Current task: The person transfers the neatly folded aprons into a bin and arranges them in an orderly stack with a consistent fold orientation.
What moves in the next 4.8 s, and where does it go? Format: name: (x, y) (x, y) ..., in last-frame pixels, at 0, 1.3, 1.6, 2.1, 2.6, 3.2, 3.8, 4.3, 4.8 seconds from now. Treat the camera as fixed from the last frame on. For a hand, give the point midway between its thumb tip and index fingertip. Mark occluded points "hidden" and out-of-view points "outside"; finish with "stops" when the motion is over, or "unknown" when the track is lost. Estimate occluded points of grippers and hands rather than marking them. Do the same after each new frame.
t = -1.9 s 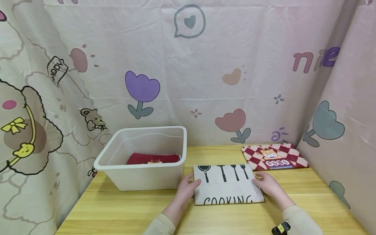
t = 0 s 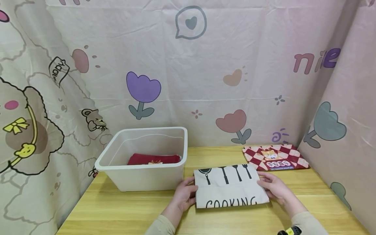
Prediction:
white apron with black utensil print: (230, 185) (238, 175) (241, 171) (240, 164) (234, 156) (216, 149) (199, 147) (185, 145) (170, 142)
left hand: (193, 184) (199, 172) (202, 167) (200, 160) (191, 151) (172, 143) (157, 142) (143, 140) (128, 137)
right hand: (256, 179) (269, 169) (274, 166) unknown

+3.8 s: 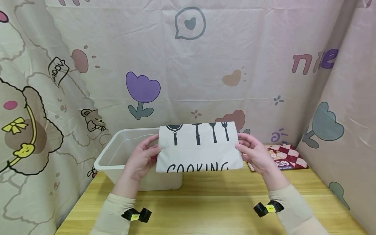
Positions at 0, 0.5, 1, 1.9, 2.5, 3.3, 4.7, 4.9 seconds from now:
white apron with black utensil print: (199, 147) (184, 144) (168, 141) (150, 141) (143, 141) (157, 161) stops
left hand: (156, 142) (142, 140) (128, 137) (111, 135) (110, 135) (108, 138) (137, 155) (143, 156)
right hand: (232, 141) (218, 139) (203, 134) (181, 132) (175, 134) (183, 136) (235, 155) (240, 157)

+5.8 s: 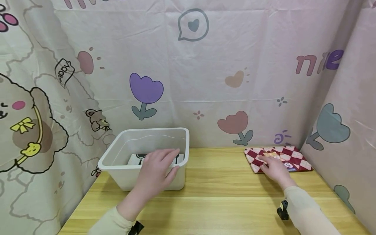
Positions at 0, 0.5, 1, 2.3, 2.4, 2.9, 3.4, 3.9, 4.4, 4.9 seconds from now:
red checkered apron with cartoon dog: (278, 159) (278, 159) (278, 159) (247, 179) (247, 180) (246, 181) (246, 181) (246, 181) stops
left hand: (174, 160) (188, 157) (201, 158) (208, 172) (208, 173) (208, 176) (208, 175) (207, 175) (208, 177) (212, 181)
right hand: (258, 163) (261, 169) (254, 174) (226, 192) (225, 194) (232, 187) (259, 177) (272, 179) (274, 180) (274, 182)

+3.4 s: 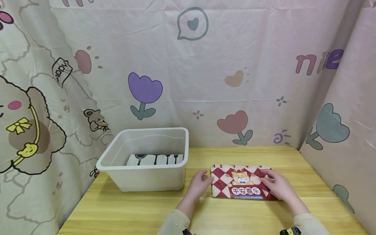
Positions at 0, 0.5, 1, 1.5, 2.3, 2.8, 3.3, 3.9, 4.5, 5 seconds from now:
red checkered apron with cartoon dog: (245, 181) (246, 181) (245, 182) (245, 184) (245, 180) (247, 173) (248, 167) (245, 158) (234, 152) (224, 149)
left hand: (207, 175) (207, 175) (208, 178) (211, 181) (209, 177) (209, 172) (209, 164) (204, 154) (193, 149) (183, 147)
right hand: (259, 177) (271, 179) (274, 180) (273, 182) (274, 174) unknown

